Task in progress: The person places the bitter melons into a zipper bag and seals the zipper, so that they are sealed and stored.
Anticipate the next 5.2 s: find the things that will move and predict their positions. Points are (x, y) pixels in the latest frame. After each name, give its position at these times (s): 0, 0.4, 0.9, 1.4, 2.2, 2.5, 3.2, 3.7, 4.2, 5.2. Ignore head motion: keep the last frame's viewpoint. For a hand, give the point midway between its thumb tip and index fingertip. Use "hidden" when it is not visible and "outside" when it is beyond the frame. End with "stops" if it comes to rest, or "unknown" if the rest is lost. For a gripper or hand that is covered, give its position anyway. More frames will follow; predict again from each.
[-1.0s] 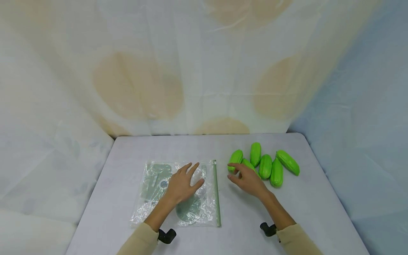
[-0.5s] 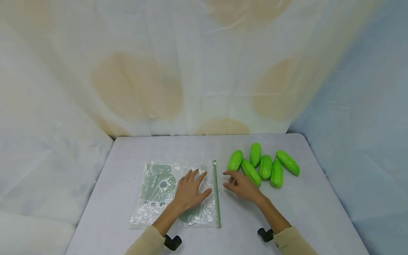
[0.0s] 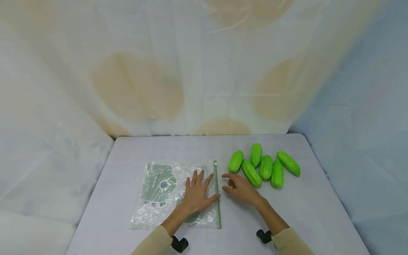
left hand: (217, 184) (219, 186) (218, 187) (216, 188) (216, 191) (214, 190) (211, 191) (214, 192) (214, 193) (207, 189)
right hand: (223, 183) (223, 183) (222, 185) (219, 186) stops

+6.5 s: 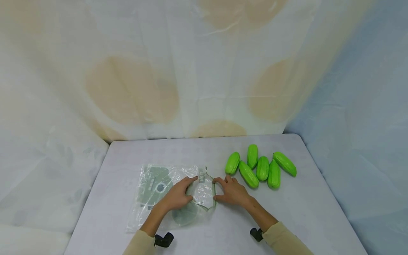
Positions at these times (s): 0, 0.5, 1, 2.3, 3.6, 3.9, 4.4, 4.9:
left hand: (195, 187) (189, 186) (191, 191) (203, 194) (200, 185) (198, 184) (201, 189) (204, 189)

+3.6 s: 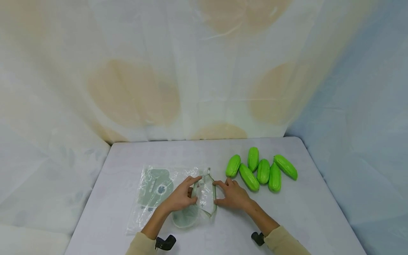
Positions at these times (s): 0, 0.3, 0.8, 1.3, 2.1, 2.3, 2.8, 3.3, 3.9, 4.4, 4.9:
left hand: (200, 188) (199, 186) (201, 191) (204, 192) (204, 190) (202, 189) (192, 191) (195, 188) (188, 183) (192, 188) (192, 193)

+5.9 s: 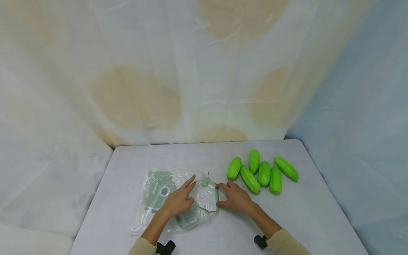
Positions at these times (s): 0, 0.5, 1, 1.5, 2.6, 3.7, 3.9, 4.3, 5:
right hand: (218, 196) (218, 196) (218, 196) (218, 196) (217, 197) (217, 195) (219, 192) (226, 185) (252, 172)

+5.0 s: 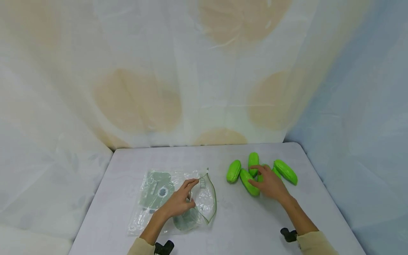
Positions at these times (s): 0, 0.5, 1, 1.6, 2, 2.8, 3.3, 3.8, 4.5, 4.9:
right hand: (251, 175) (265, 172) (280, 166) (287, 167) (287, 168) (287, 172) (287, 170) (288, 170) (284, 167) (283, 166)

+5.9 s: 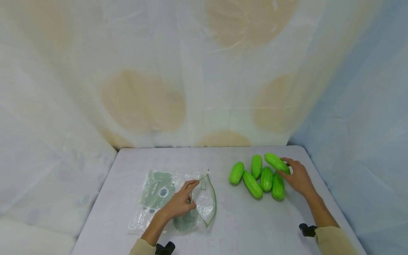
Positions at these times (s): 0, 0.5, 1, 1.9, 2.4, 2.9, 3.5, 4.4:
green bitter melon: (277, 164) (273, 163) (267, 164) (257, 165) (252, 166) (247, 169) (243, 170) (235, 174)
right hand: (281, 165) (277, 164) (271, 164) (261, 166) (255, 167) (250, 169) (246, 171) (238, 175)

